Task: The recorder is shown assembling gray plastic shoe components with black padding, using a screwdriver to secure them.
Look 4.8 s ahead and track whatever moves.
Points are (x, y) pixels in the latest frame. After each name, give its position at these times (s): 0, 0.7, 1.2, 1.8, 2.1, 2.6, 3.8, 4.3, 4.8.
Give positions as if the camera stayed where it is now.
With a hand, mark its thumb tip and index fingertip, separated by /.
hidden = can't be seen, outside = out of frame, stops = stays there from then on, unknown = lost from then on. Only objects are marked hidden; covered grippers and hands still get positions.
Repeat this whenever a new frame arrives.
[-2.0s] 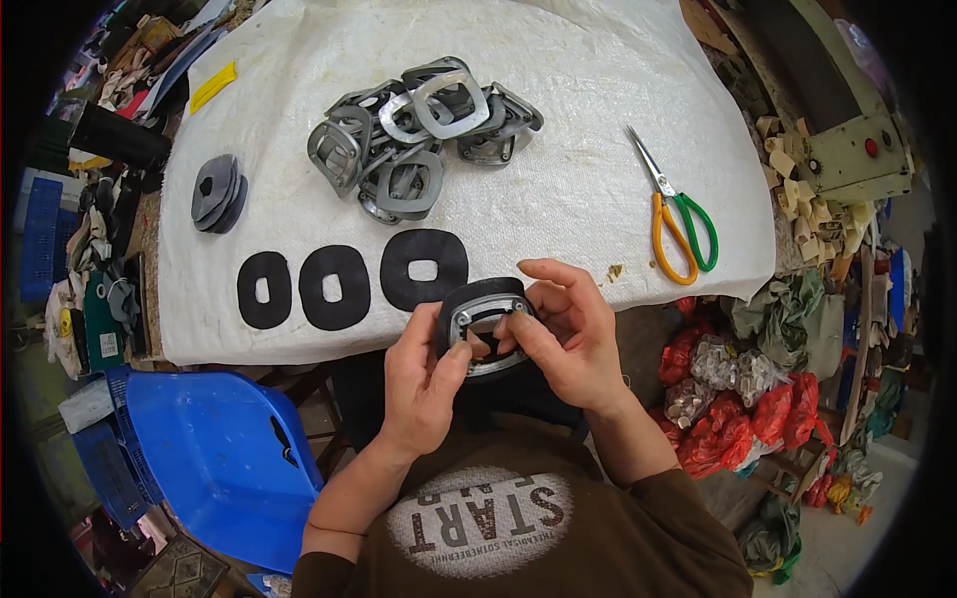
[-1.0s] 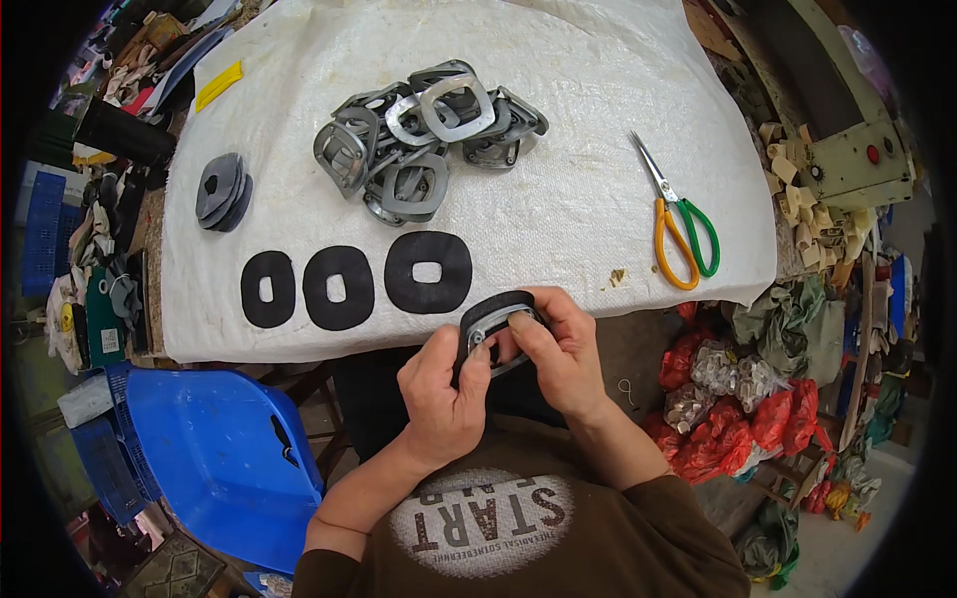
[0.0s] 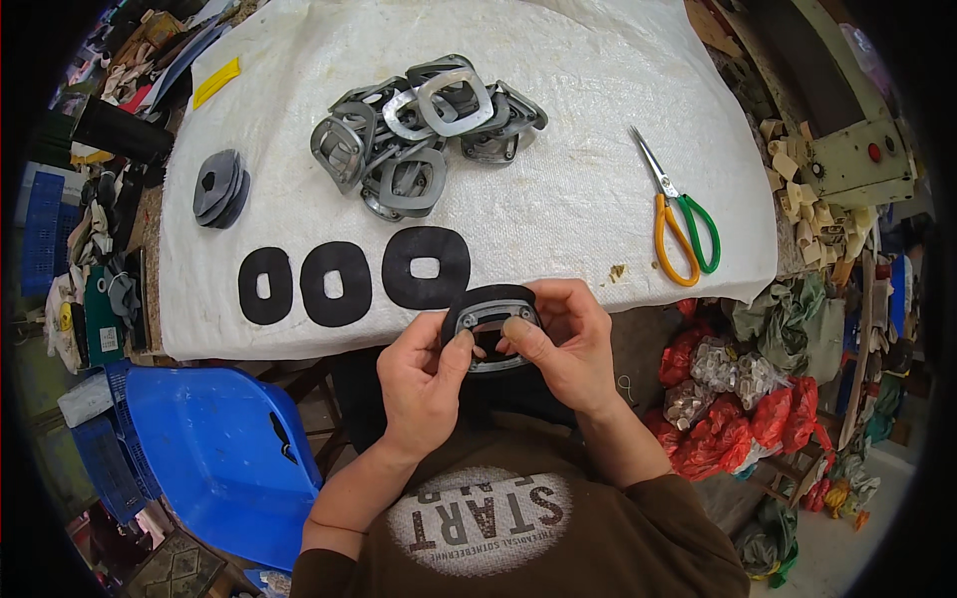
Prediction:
gray buckle frame with black fabric cover: (490, 329) (476, 325) (500, 337) (471, 322) (468, 326) (493, 348) (483, 340) (490, 352) (484, 339)
left hand: (469, 334)/(473, 321) (441, 313)/(459, 307) (446, 322)/(473, 305) (449, 322)/(453, 323) (448, 324)/(455, 323) (472, 342)/(484, 335) (467, 332)/(473, 329) (477, 348)/(479, 339) (471, 341)/(472, 332)
right hand: (514, 323)/(523, 286) (551, 298)/(537, 273) (517, 329)/(528, 318) (520, 330)/(526, 335) (522, 341)/(522, 338) (519, 355)/(512, 346) (546, 323)/(522, 319) (553, 348)/(539, 348) (548, 340)/(538, 331)

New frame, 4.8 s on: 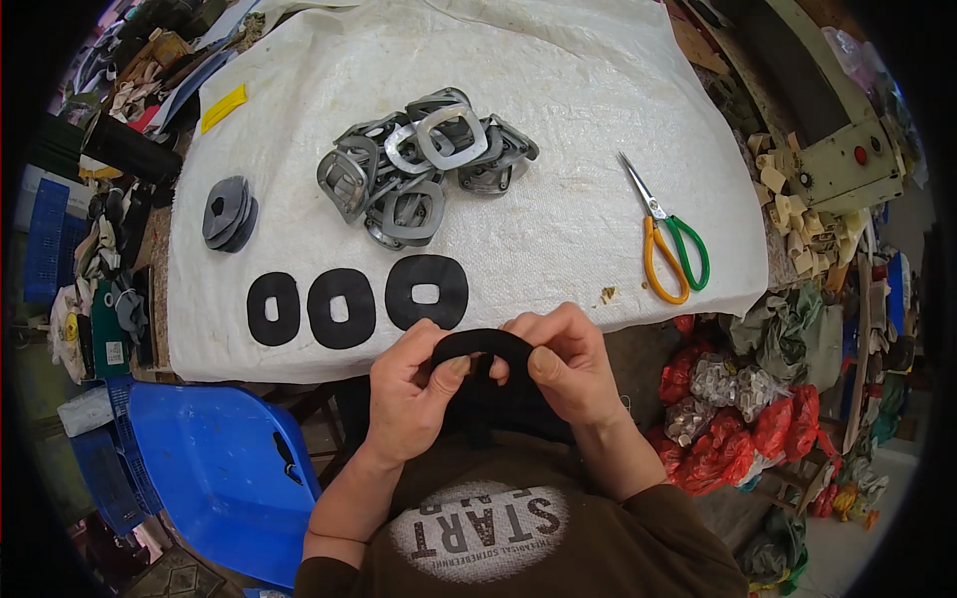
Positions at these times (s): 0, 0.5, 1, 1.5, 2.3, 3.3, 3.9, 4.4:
gray buckle frame with black fabric cover: (481, 359) (483, 369) (477, 365) (489, 379) (496, 394) (463, 352) (478, 371) (475, 358)
left hand: (469, 361)/(470, 353) (474, 369)/(468, 355) (478, 367)/(472, 356) (484, 377)/(478, 362) (476, 386)/(488, 370) (451, 355)/(455, 338) (465, 369)/(474, 356) (461, 360)/(474, 346)
right hand: (540, 358)/(531, 350) (540, 355)/(527, 368) (528, 344)/(519, 357) (530, 353)/(524, 374) (526, 371)/(499, 371) (520, 339)/(512, 347) (536, 371)/(522, 374) (531, 356)/(515, 354)

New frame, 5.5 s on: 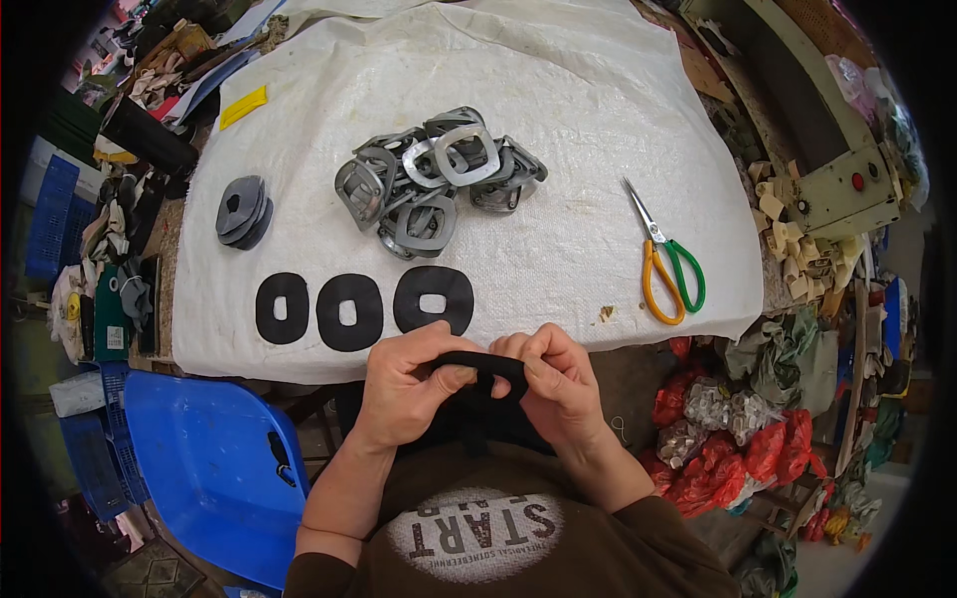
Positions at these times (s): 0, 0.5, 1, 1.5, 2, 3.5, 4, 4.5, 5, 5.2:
left hand: (476, 370)/(481, 355) (490, 381)/(487, 369) (479, 378)/(482, 363) (493, 388)/(496, 368) (470, 361)/(460, 314) (465, 358)/(463, 335) (478, 372)/(477, 353) (479, 360)/(482, 339) (495, 378)/(499, 359) (487, 373)/(487, 344)
right hand: (529, 367)/(530, 369) (529, 371)/(518, 373) (522, 369)/(519, 374) (526, 360)/(510, 347) (538, 369)/(518, 324) (521, 359)/(509, 360) (527, 385)/(515, 378) (531, 360)/(519, 360) (527, 367)/(514, 373) (534, 363)/(515, 351)

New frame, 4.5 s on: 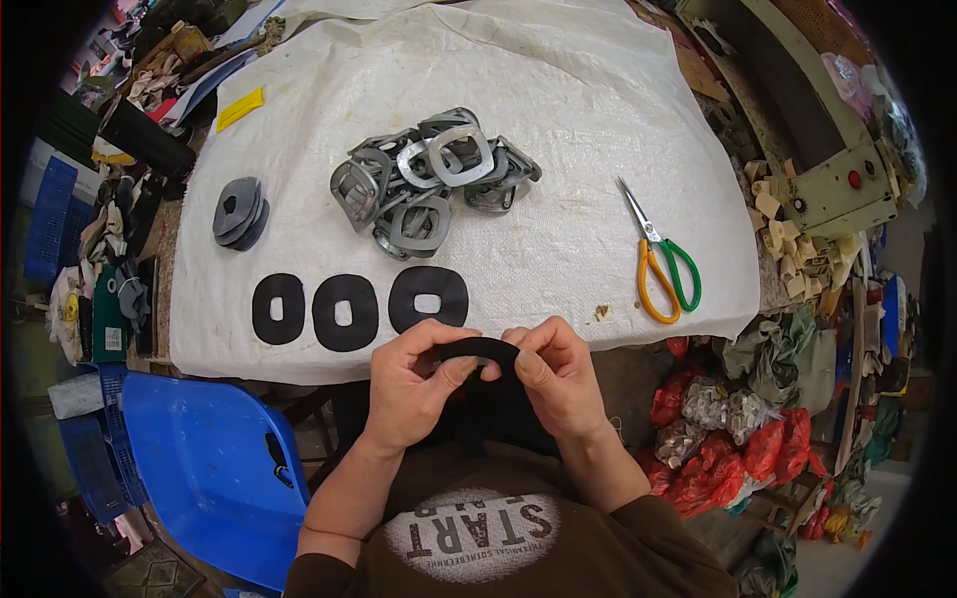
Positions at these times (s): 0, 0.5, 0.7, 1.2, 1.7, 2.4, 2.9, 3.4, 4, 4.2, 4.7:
gray buckle frame with black fabric cover: (476, 360) (485, 386) (481, 369) (480, 363) (482, 376) (474, 362) (477, 380) (473, 377) (465, 353) (465, 354) (476, 353)
left hand: (475, 359)/(477, 339) (491, 377)/(494, 358) (482, 372)/(482, 343) (471, 364)/(457, 360) (478, 373)/(464, 364) (467, 367)/(454, 352) (481, 375)/(470, 363) (477, 374)/(470, 359) (468, 356)/(457, 347) (469, 359)/(452, 348) (479, 357)/(465, 345)
right hand: (526, 358)/(514, 359) (522, 366)/(510, 372) (529, 361)/(511, 350) (528, 370)/(526, 367) (535, 374)/(520, 383) (526, 363)/(520, 368) (522, 369)/(513, 377) (523, 366)/(518, 377) (513, 360)/(500, 349) (502, 357)/(499, 346) (501, 352)/(491, 353)

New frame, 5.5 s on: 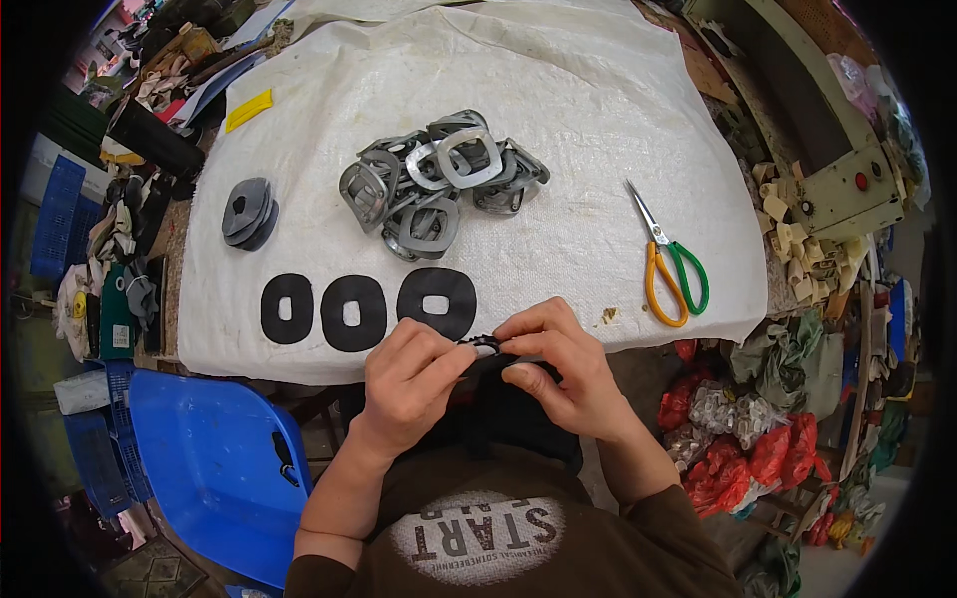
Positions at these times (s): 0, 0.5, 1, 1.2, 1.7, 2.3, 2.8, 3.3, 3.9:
gray buckle frame with black fabric cover: (480, 353) (477, 355) (478, 369) (480, 364) (488, 406) (474, 386) (482, 386) (475, 384) (490, 394)
left hand: (457, 363)/(467, 349) (456, 373)/(469, 355) (475, 371)/(473, 366) (473, 372)/(474, 367) (492, 403)/(487, 396) (480, 391)/(479, 383) stops
right hand: (508, 376)/(511, 350) (506, 373)/(515, 369) (519, 367)/(506, 362) (515, 357)/(516, 362) (536, 411)/(520, 401) (525, 382)/(515, 387) (522, 363)/(519, 379) (518, 388)/(515, 389) (508, 366)/(491, 344)

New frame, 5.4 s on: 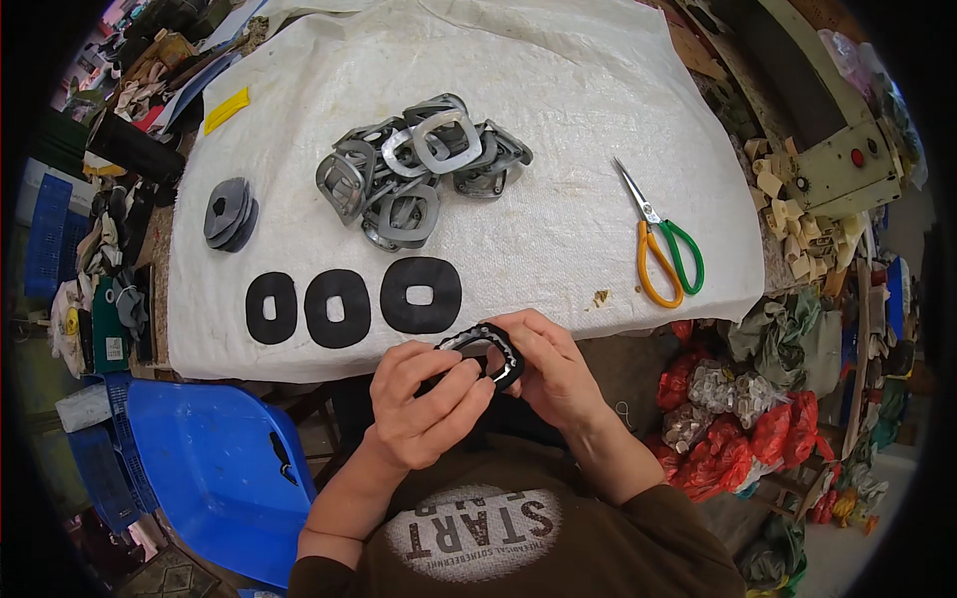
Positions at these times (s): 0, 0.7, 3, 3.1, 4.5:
left hand: (475, 395)/(484, 386) (440, 344)/(472, 354) (453, 326)/(461, 360) (452, 326)/(460, 359) (446, 329)/(468, 357)
right hand: (515, 328)/(486, 326) (508, 347)/(501, 307) (496, 341)/(493, 362) (495, 340)/(492, 359) (501, 345)/(492, 347)

